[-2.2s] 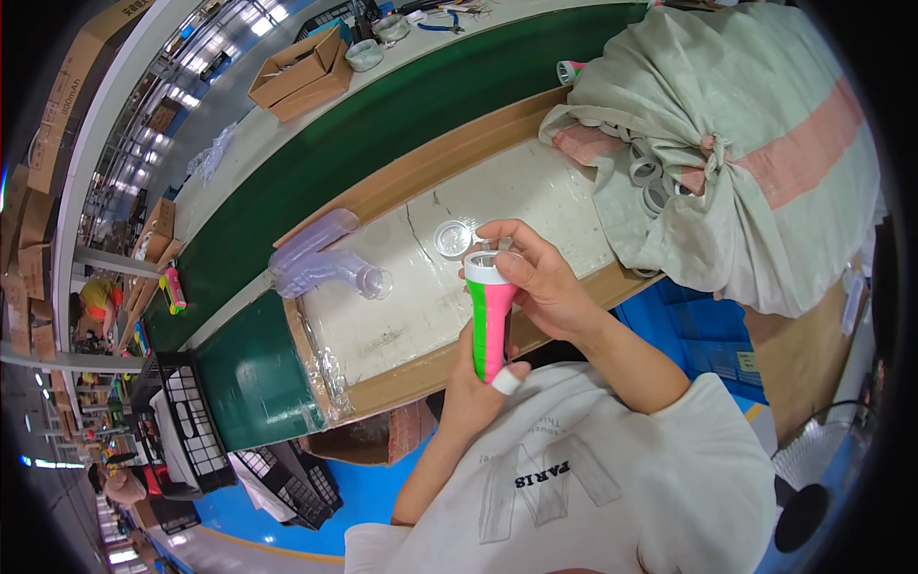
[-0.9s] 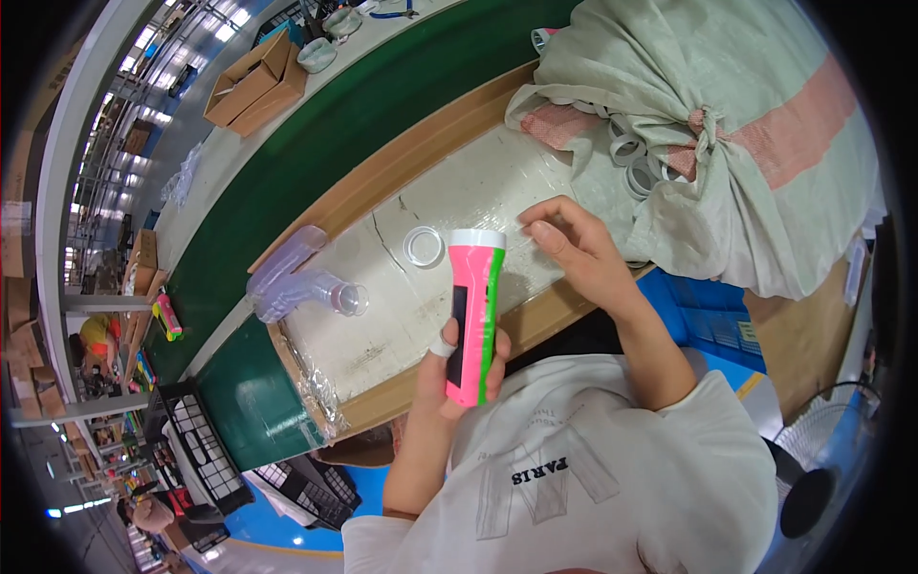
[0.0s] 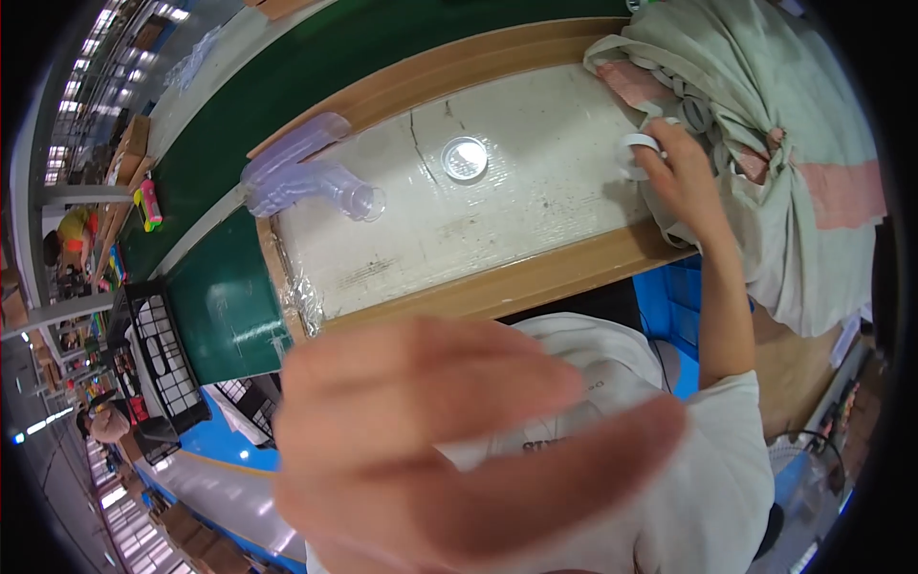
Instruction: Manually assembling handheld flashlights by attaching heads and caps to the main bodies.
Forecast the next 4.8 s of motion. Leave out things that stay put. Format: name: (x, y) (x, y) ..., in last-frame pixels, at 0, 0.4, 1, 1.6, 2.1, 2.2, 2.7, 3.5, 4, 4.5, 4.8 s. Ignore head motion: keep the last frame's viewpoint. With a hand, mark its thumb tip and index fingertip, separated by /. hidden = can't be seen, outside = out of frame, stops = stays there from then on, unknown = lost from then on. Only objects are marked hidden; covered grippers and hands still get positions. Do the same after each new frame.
white flashlight head ring: (638, 155) (504, 158) (517, 155) (521, 152) (564, 129) (572, 127) (572, 130) (571, 134) stops
clear plastic lens: hidden (397, 158) (507, 156) (519, 152) (564, 129) (572, 127) (572, 130) (571, 134) stops
left hand: (598, 455)/(629, 391) (387, 159)/(383, 140) (480, 149)/(485, 138) (508, 149)/(488, 140) (547, 165)/(542, 150) (564, 175)/(563, 159) (585, 194)/(582, 178) (571, 191)/(573, 171) (567, 189)/(571, 172) (566, 188)/(573, 173) (562, 192)/(564, 181)
right hand: (644, 153)/(651, 149) (520, 137)/(494, 165) (539, 126)/(520, 150) (551, 123)/(530, 140) (592, 109)/(567, 116) (596, 107)/(571, 113) (595, 109)/(569, 116) (593, 112)/(572, 124) (594, 111)/(568, 123) (601, 111)/(572, 107) (589, 117)/(574, 106)

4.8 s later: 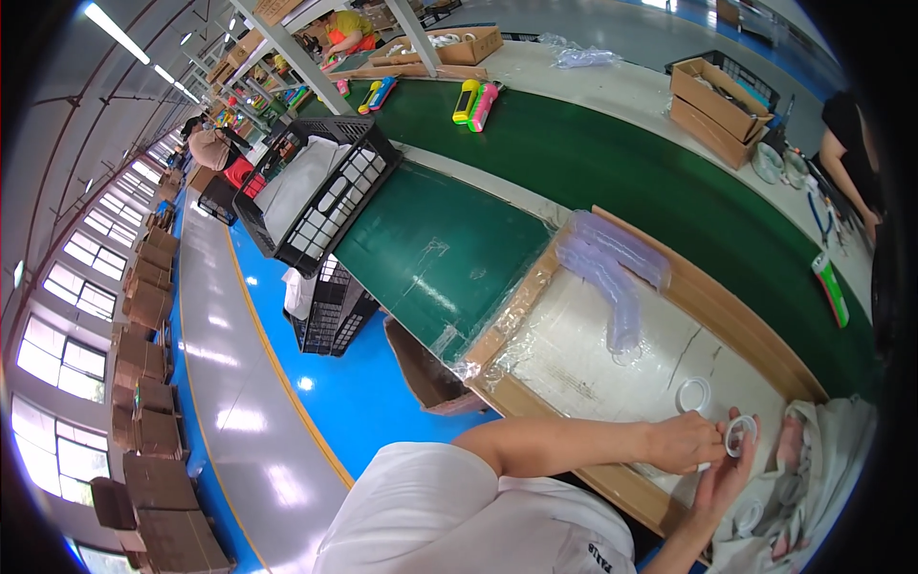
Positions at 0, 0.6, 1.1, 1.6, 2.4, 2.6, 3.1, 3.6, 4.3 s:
left hand: (702, 460)/(711, 455) (696, 461)/(707, 455) (697, 461)/(703, 456) (717, 438)/(746, 420) (707, 450)/(736, 413) (712, 457)/(734, 412) (713, 459)/(734, 417) (707, 457)/(735, 413) (705, 454)/(734, 410)
right hand: (757, 435)/(756, 415) (748, 434)/(747, 416) (741, 433)/(746, 419) (737, 437)/(738, 431) (734, 426)/(733, 428) (734, 427)/(733, 424) (726, 441)/(729, 425) (724, 432)/(725, 429) (723, 431)/(723, 431)

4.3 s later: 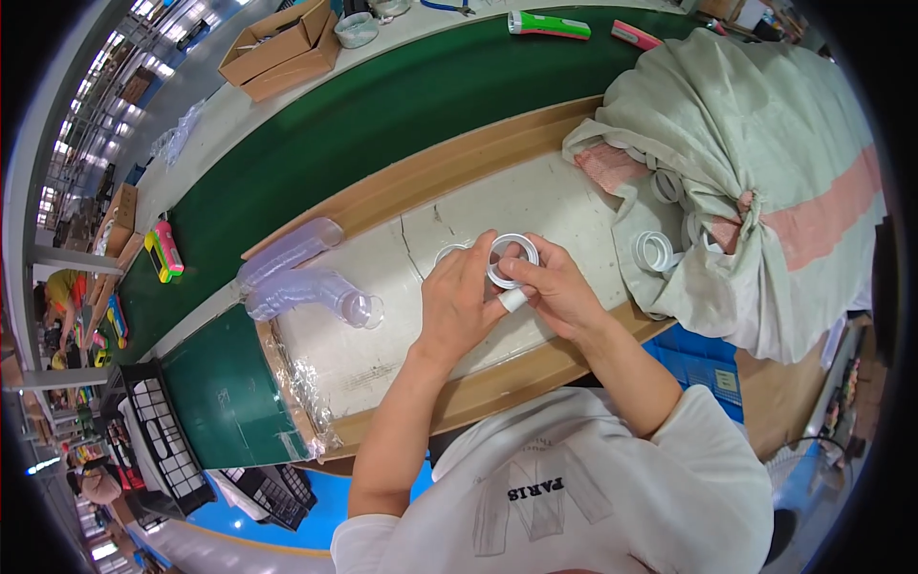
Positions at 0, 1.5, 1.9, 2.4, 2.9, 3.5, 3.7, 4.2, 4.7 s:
pink and green flashlight: (169, 248) (169, 248) (169, 248) (169, 248) (178, 237) (368, 245) (444, 267) (509, 308) (506, 317)
white flashlight head ring: (512, 261) (522, 256) (519, 256) (547, 248) (560, 239) (531, 240) (535, 240) (542, 242) (530, 261)
clear plastic lens: (512, 261) (522, 256) (519, 256) (547, 248) (560, 239) (531, 240) (535, 240) hidden hidden
left hand: (525, 288)/(494, 235) (524, 329)/(529, 354) (637, 442)/(683, 510) (234, 235)/(218, 207) (203, 252)/(189, 244) (302, 301)/(296, 258) (370, 322)/(362, 268) (453, 367)/(468, 322) (450, 372)/(483, 336)
right hand: (507, 262)/(510, 259) (542, 219)/(501, 237) (537, 218)/(493, 236) (565, 211)/(523, 222) (575, 208)/(537, 215) (555, 210)/(515, 215) (560, 212)/(520, 213) (564, 220)/(520, 212) (540, 242)/(502, 256)

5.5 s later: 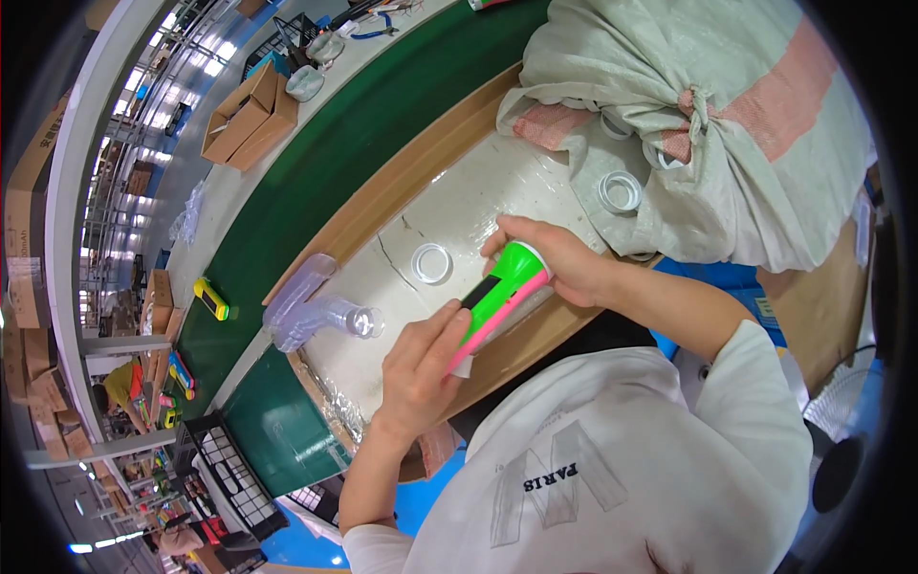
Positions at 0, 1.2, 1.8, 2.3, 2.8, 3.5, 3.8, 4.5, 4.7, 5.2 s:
pink and green flashlight: (495, 300) (496, 325) (529, 364) (511, 322) (521, 327) (533, 329) (512, 318) (392, 142) (501, 13) (501, 13)
white flashlight head ring: (532, 254) (497, 252) (529, 273) (516, 250) (526, 268) (539, 268) (514, 251) (369, 114) (463, 9) (463, 9)
white flashlight head ring: (620, 192) (620, 192) (620, 192) (620, 192) (620, 192) (620, 192) (620, 192) (617, 183) (619, 172) (613, 177)
left hand: (464, 351)/(463, 309) (502, 362)/(478, 327) (513, 413)/(555, 373) (516, 350)/(510, 323) (540, 364)/(533, 338) (553, 374)/(533, 339) (493, 343)/(518, 320) (396, 197)/(362, 168) (426, 276)/(407, 237) (367, 289)/(355, 272)
right hand: (502, 220)/(485, 253) (503, 241)/(480, 237) (539, 283)/(523, 286) (521, 240)/(505, 245) (516, 251)/(498, 237) (541, 283)/(545, 267) (547, 222)/(517, 230) (593, 210)/(609, 189) (600, 205)/(605, 184) (602, 206)/(585, 175)

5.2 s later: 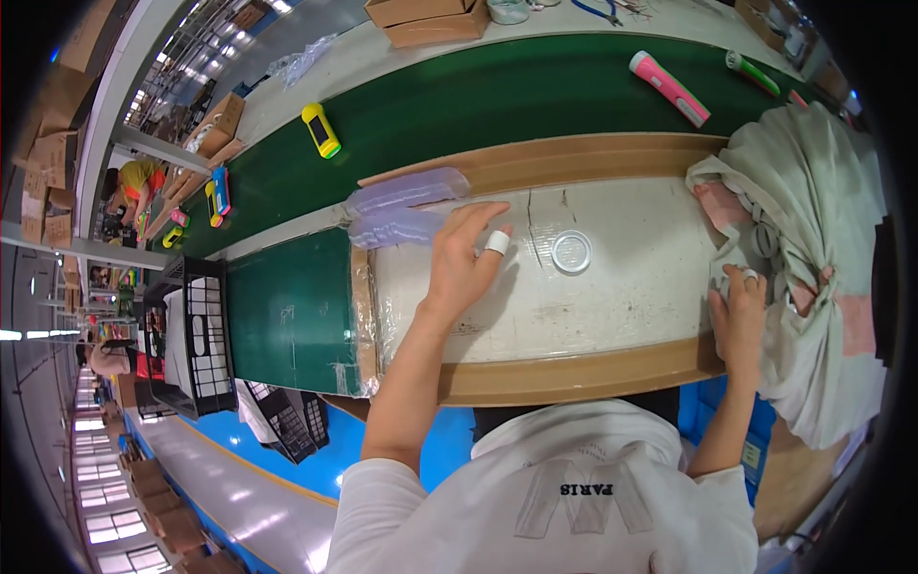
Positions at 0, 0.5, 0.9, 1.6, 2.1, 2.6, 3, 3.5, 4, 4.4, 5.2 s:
yellow and green flashlight: (320, 131) (321, 125) (336, 116) (574, 252) (596, 298) (678, 390) (708, 359) (689, 326) (715, 328) (707, 334) (707, 340)
white flashlight head ring: (571, 251) (571, 251) (578, 251) (625, 242) (633, 284) (718, 401) (736, 334) (702, 308) (724, 305) (722, 317) (726, 324)
white flashlight head ring: (740, 281) (639, 258) (632, 265) stops
left hand: (506, 233)/(504, 209) (332, 143)/(317, 122) (327, 136)/(331, 125) (470, 304)/(489, 252) (496, 326)/(531, 287) (562, 402)/(597, 358) (592, 376)/(625, 332) (604, 339)/(651, 319) (612, 337)/(671, 322) (599, 343)/(660, 327) (612, 353)/(668, 332)
right hand: (722, 298)/(729, 266) (573, 294)/(584, 227) (575, 286)/(576, 232) (609, 271)/(627, 204) (606, 312)/(615, 253) (652, 427)/(687, 353) (714, 334)/(683, 286) (684, 257)/(656, 279) (706, 264)/(677, 276) (701, 262)/(673, 276) (700, 276)/(678, 291)

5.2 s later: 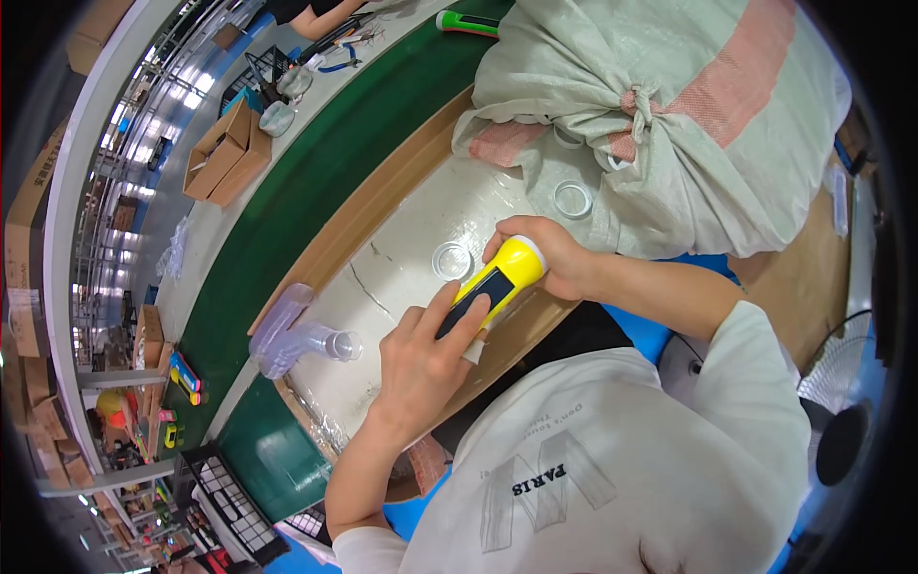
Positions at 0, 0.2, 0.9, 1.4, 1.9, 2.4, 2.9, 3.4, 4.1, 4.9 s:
yellow and green flashlight: (489, 291) (474, 292) (537, 339) (494, 319) (399, 243) (267, 256) stops
white flashlight head ring: (529, 251) (507, 239) (541, 273) (490, 250) (395, 188) (258, 232) stops
white flashlight head ring: (452, 260) (452, 260) (452, 260) (452, 260) (452, 260) (452, 260) (410, 263) (417, 264) (456, 204) (437, 211)
white flashlight head ring: (572, 199) (572, 199) (572, 199) (572, 199) (570, 190) (513, 214) hidden hidden (427, 264) (427, 264)
blue and red flashlight: (186, 373) (186, 373) (186, 373) (186, 373) (186, 373) (186, 373) (186, 373) (186, 373) (189, 349) (195, 362)
left hand: (462, 346)/(482, 300) (463, 335)/(438, 297) (565, 394)/(550, 341) (486, 342)/(514, 317) (377, 252)/(404, 249) (343, 341)/(333, 312) (335, 331)/(331, 327) (298, 292)/(294, 285) (218, 362)/(204, 367) (205, 374)/(199, 380)
right hand: (502, 223)/(489, 253) (516, 199)/(477, 216) (566, 274)/(540, 266) (520, 228)/(483, 223) (554, 211)/(563, 187) (510, 236)/(508, 195) (413, 286)/(384, 248) (421, 292)/(384, 244) (438, 234)/(427, 190) (426, 234)/(423, 195)

